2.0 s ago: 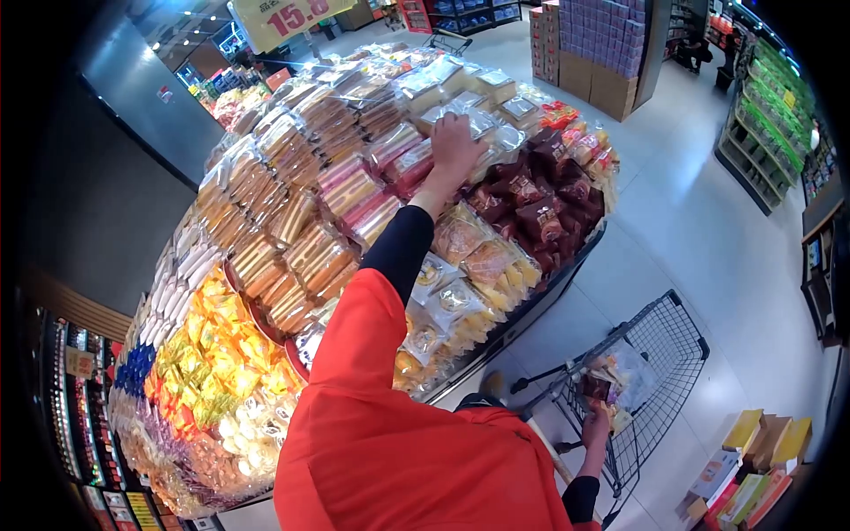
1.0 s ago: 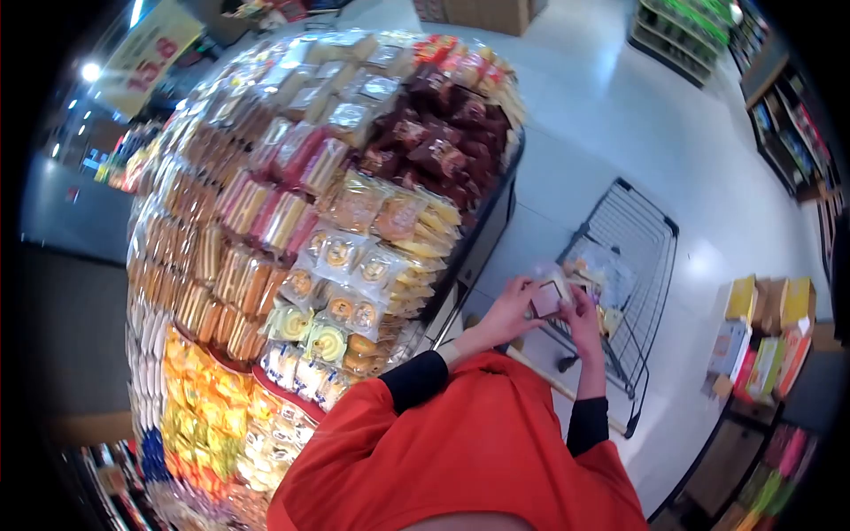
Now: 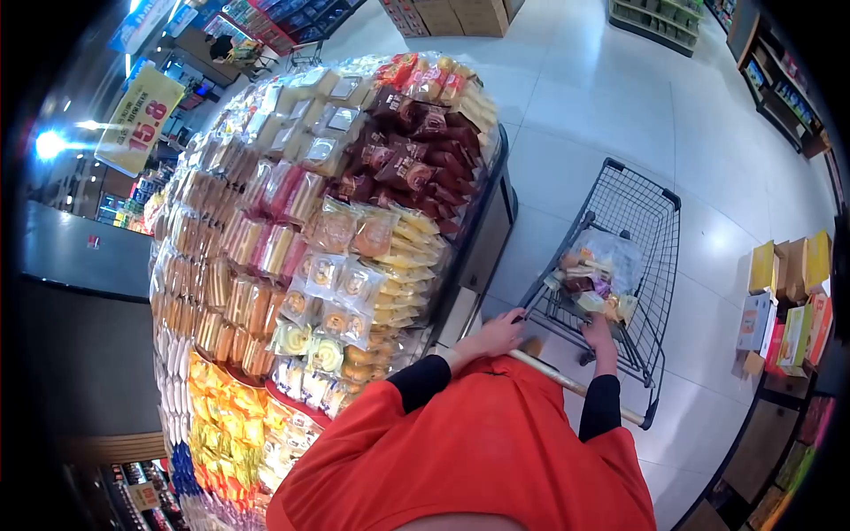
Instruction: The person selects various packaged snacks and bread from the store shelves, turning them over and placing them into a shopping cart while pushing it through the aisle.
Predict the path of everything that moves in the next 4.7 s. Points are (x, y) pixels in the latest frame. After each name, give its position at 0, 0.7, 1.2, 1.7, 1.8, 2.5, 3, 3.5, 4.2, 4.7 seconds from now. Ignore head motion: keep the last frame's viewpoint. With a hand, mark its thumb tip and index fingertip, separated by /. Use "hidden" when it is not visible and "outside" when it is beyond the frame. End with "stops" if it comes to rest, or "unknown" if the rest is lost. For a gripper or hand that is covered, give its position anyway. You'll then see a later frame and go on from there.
wire shopping cart: (608, 281) (623, 265) (631, 240) (635, 234) (637, 235) (636, 237) (636, 237) (636, 237) (627, 235) (626, 224)
square cake pack with white label: (592, 303) (623, 266) stops
long bread roll in red-printed wrapper: hidden hidden hidden (425, 64) (427, 57) (595, 259) (612, 267) (620, 291) (631, 277) (631, 277)
left hand: (519, 341)/(522, 329) (517, 200)/(520, 193) (445, 83)/(436, 78) (431, 67)/(423, 58) (434, 61)/(427, 49) (631, 239)/(645, 232) (596, 286)/(603, 270) (551, 214)/(552, 211) (564, 249)/(567, 257) (529, 228)/(530, 226)
right hand: (580, 325)/(588, 311) (603, 304)/(608, 299) (618, 275)/(618, 274) (627, 260)/(628, 258) (627, 260)/(627, 259) (649, 233)/(632, 229) (639, 267)/(642, 256) (636, 277)/(641, 270) (642, 285)/(637, 283) (633, 279)/(627, 278)

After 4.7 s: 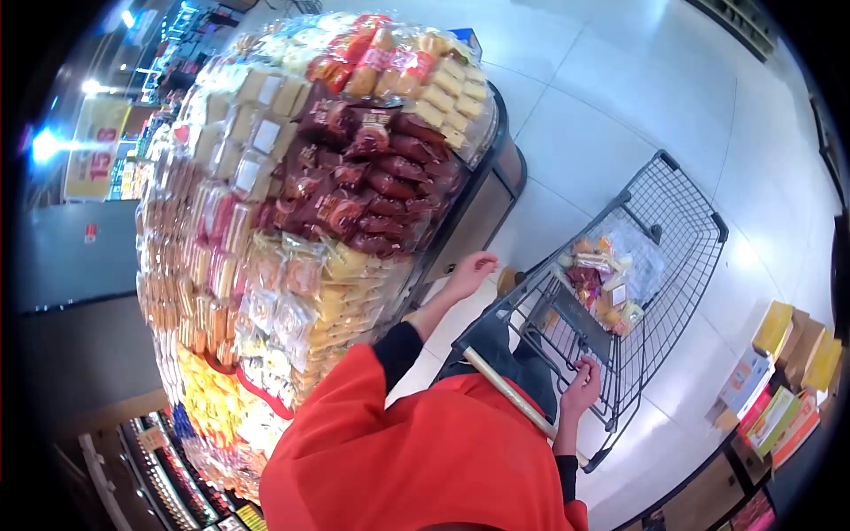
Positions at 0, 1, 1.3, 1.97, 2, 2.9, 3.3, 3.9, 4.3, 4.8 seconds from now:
wire shopping cart: (611, 292) (609, 324) (623, 323) (687, 312) (688, 310) (702, 226) (726, 210) (732, 192) (723, 178) (722, 165)
left hand: (491, 263)/(495, 258) (497, 402)/(492, 373) (502, 389)/(496, 375) (571, 405)/(557, 395) (575, 404)/(561, 394) (665, 361)/(650, 362) (709, 346)/(696, 351) (761, 323)/(752, 332) (781, 291)/(775, 301) (795, 243)/(793, 255)
right hand: (589, 365)/(584, 359) (558, 449)/(577, 446) (570, 449)/(591, 451) (654, 441)/(670, 428) (658, 439)/(674, 426) (733, 358)/(745, 347) (768, 304)/(771, 300) (792, 246)/(791, 241) (796, 204)/(792, 200) (783, 149)/(780, 146)

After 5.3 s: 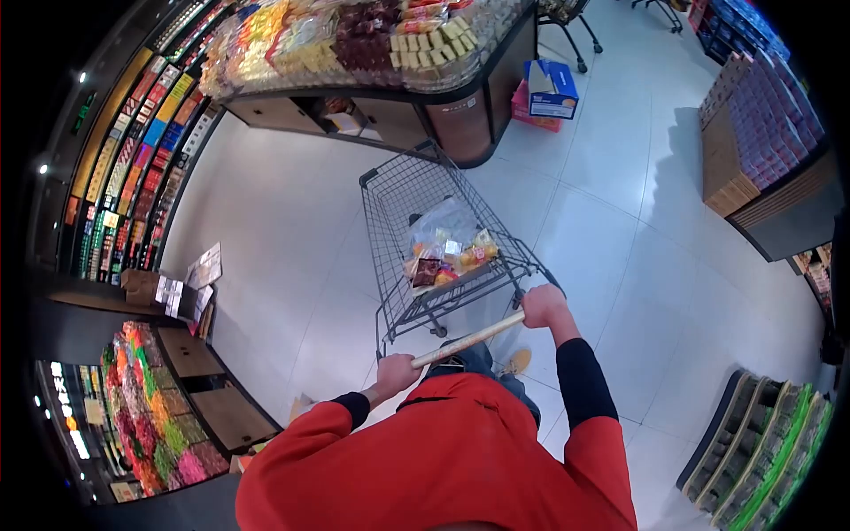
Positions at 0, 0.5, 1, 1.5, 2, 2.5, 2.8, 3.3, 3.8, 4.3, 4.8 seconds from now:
wire shopping cart: (438, 242) (424, 220) (405, 190) (385, 172) (373, 169) (357, 164) (354, 165) (350, 156) (350, 156) (351, 138) (340, 125)
long bread roll in red-printed wrapper: (475, 256) (475, 256) (475, 256) (475, 256) (475, 256) (412, 200) (412, 201) (384, 166) (372, 100) (423, 20) (421, 18)
left hand: (420, 364)/(412, 367) (433, 314)/(426, 322) (424, 257)/(420, 266) (399, 213)/(395, 224) (386, 197)/(381, 208) (381, 168)/(371, 174) (378, 173)/(376, 173) (344, 141)/(343, 140) (371, 97)/(368, 94) (401, 119)/(405, 121) (397, 109)/(400, 111)
right hand: (532, 315)/(535, 312) (527, 237)/(531, 237) (498, 172)/(501, 171) (459, 133)/(461, 132) (439, 120)/(442, 120) (415, 132)/(417, 129) (407, 132)/(408, 130) (375, 112)/(379, 115) (361, 71)/(367, 72) (425, 12)/(424, 5) (383, 47)/(378, 43)

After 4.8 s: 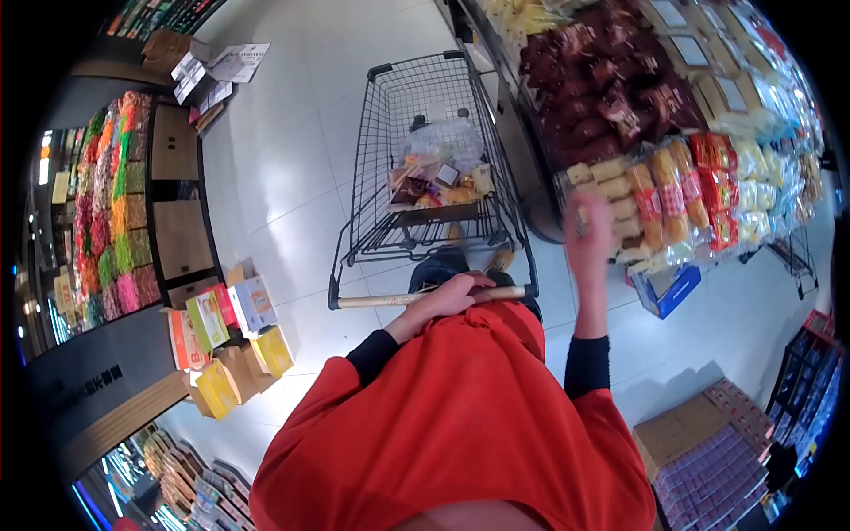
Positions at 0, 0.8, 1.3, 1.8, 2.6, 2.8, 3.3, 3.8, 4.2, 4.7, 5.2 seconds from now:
wire shopping cart: (429, 175) (413, 129) (413, 129) (413, 129) (430, 109) (431, 108) (418, 110) (409, 92) (401, 90) (418, 84) (410, 99)
square cake pack with white label: (448, 175) (448, 175) (448, 175) (448, 175) (448, 175) (448, 175) (448, 175) (448, 175) (448, 175) (425, 122) (408, 64)
dark maroon snack packet: (410, 190) (410, 190) (434, 157) (500, 141) (649, 92) (648, 88) (643, 88) (656, 95) stops
left hand: (485, 289)/(490, 280) (407, 193)/(399, 181) (415, 152)/(413, 126) (475, 138)/(467, 103) (485, 217)/(486, 193) (486, 217)/(485, 195) (483, 214)/(484, 196) (439, 150)/(442, 141) (416, 127)/(408, 120) (414, 115)/(415, 113) (406, 60)/(413, 55)
right hand: (575, 213)/(578, 198) (456, 240)/(453, 230) (456, 178)/(469, 144) (525, 137)/(529, 132) (659, 91)/(669, 101) (652, 92)/(674, 98) (634, 82)/(652, 78) (491, 149)/(487, 143) (466, 173)/(466, 169) (469, 160)/(467, 153) (464, 84)/(487, 61)

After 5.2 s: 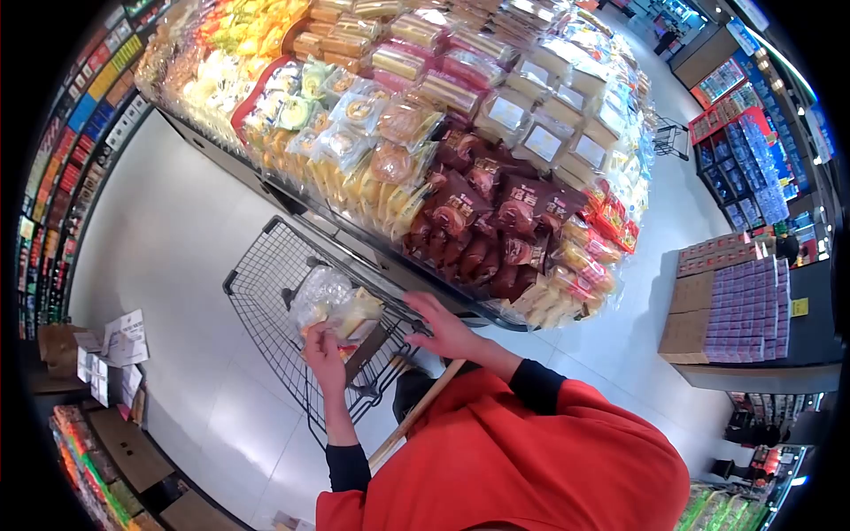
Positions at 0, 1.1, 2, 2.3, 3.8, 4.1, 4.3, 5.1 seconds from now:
wire shopping cart: (323, 319) (323, 319) (323, 319) (323, 319) (278, 303) (269, 300) stops
square cake pack with white label: (319, 321) (532, 270) (537, 63) (487, 85) hidden hidden hidden hidden
pink layered cake pack: (325, 347) (325, 347) (325, 347) (325, 347) (266, 320) (268, 310) (277, 310) (323, 294)
left hand: (328, 333)/(329, 325) (472, 297)/(437, 264) (385, 386)/(373, 374) (335, 369)/(323, 362) (258, 329)/(252, 329) (269, 320)/(243, 317) (293, 324)/(273, 316) (308, 317)/(287, 292)
right hand: (409, 340)/(405, 302) (499, 299)/(494, 262) (541, 70)/(546, 54) (491, 122)/(492, 98) (354, 302)/(350, 299) (346, 304)/(342, 301) (346, 304)/(341, 301) (334, 288)/(328, 254)

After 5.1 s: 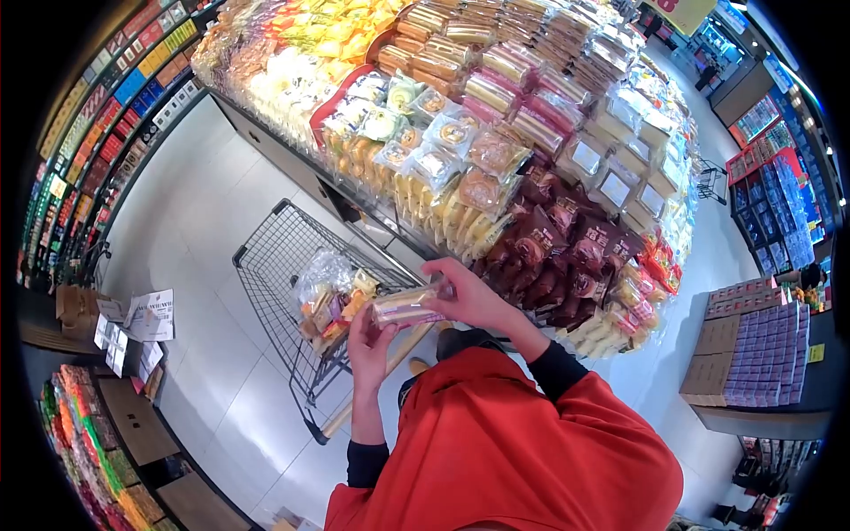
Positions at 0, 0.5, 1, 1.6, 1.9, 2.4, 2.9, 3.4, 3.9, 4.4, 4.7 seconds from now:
wire shopping cart: (323, 303) (323, 303) (323, 303) (323, 303) (311, 296) (303, 285) (287, 277) (294, 274) (281, 271) stops
pink layered cake pack: (406, 307) (430, 151) (490, 86) stops
purple snack packet: (335, 308) (335, 308) (335, 308) (335, 308) (335, 308) (333, 303) (285, 270) (298, 245) (313, 261) (322, 237) (319, 231)
left hand: (392, 327)/(372, 301) (388, 278)/(385, 265) (384, 337)/(374, 328) (327, 327)/(328, 328) (331, 313)/(329, 312) (335, 307)/(326, 303) (279, 277)/(281, 270) (290, 251)/(291, 240) (307, 254)/(298, 237) (323, 255)/(311, 230) (309, 245)/(300, 233)
right hand: (429, 303)/(426, 271) (449, 162)/(441, 147) (500, 83)/(505, 76) (370, 280)/(362, 277) (387, 303)/(379, 296) (389, 296)/(380, 292) (363, 287)/(357, 282) (370, 298)/(368, 295) (363, 288)/(359, 286) (340, 212)/(335, 210) (338, 222)/(338, 222)

